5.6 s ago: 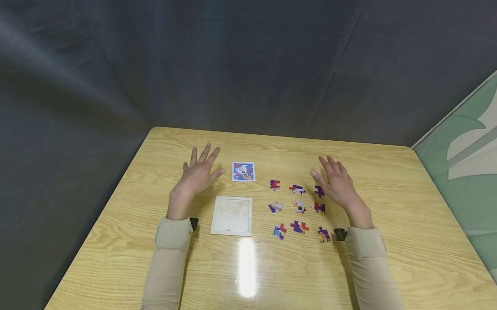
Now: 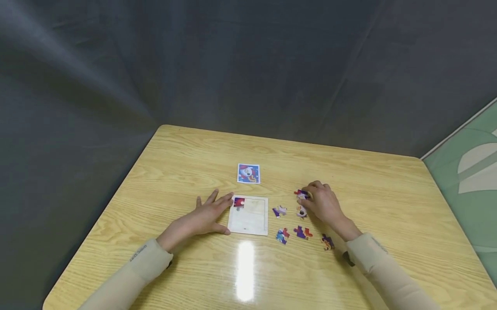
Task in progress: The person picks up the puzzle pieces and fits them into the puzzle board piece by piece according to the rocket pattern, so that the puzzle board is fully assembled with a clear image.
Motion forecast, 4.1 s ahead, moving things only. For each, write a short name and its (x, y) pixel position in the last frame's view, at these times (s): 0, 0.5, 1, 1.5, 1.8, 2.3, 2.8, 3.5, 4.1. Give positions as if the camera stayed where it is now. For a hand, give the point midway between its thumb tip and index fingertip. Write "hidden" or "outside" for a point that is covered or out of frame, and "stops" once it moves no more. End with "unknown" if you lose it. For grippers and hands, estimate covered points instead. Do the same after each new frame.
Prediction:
red, white and purple edge puzzle piece: (301, 195) (301, 194) (298, 192) (295, 193) (293, 193) (292, 193) (262, 196) (250, 202) (250, 202)
right hand: (307, 196) (304, 195) (305, 194) (302, 195) (301, 195) (298, 194) (269, 199) (256, 206) (256, 205)

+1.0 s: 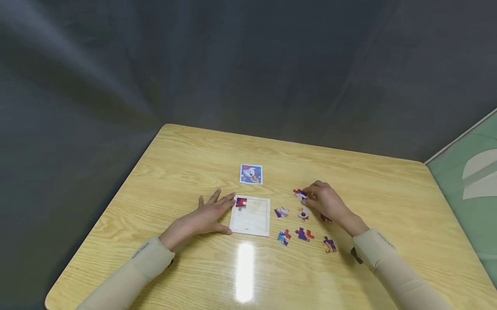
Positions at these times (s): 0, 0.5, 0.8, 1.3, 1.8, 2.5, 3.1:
red, white and purple edge puzzle piece: (301, 194) (297, 195) (295, 194) (294, 194) (264, 196) (252, 203) (253, 202)
right hand: (307, 196) (305, 197) (304, 197) (301, 196) (271, 200) (258, 206) (258, 205)

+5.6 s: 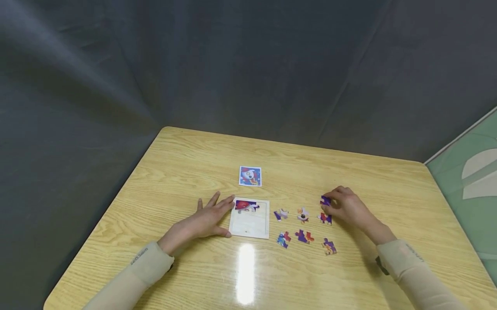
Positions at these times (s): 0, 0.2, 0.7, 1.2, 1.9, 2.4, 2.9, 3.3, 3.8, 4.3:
purple corner puzzle piece: (325, 201) (325, 201) (323, 201) (288, 200) (266, 204) (265, 205) stops
right hand: (329, 203) (328, 203) (326, 203) (292, 203) (269, 206) (267, 207) stops

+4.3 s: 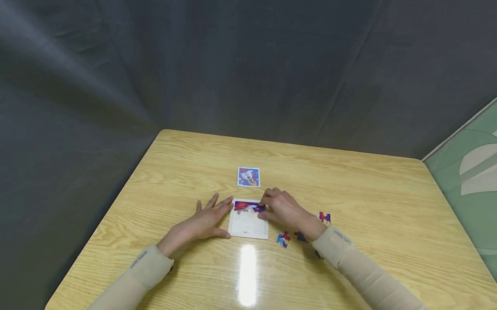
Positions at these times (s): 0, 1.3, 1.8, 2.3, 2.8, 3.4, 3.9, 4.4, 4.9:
white and purple edge puzzle piece: hidden (280, 215) (280, 215) (271, 209) (246, 213) (239, 216) stops
right hand: (265, 210) (286, 215) (287, 215) (276, 212) (253, 215) (248, 218) stops

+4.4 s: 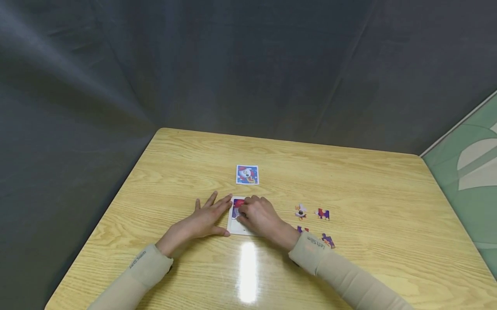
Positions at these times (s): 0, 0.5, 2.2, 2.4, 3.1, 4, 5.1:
white center puzzle piece with black spot: (301, 211) (301, 211) (300, 211) (301, 211) (301, 211) (300, 213) (260, 209)
right hand: (244, 216) (244, 214) (300, 212) (301, 213) (306, 213) (304, 215) (265, 212)

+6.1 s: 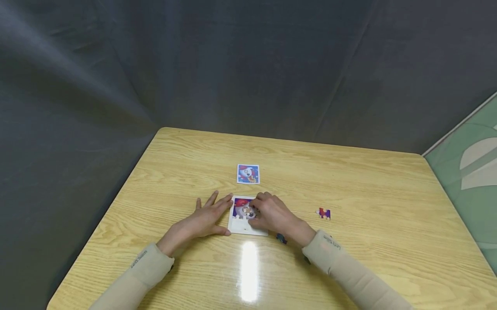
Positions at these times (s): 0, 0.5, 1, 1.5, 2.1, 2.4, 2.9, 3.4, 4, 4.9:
right hand: (255, 214) (254, 214) (253, 215) (252, 216) (278, 207) (298, 207) (311, 211) (312, 212) (326, 215) (326, 215)

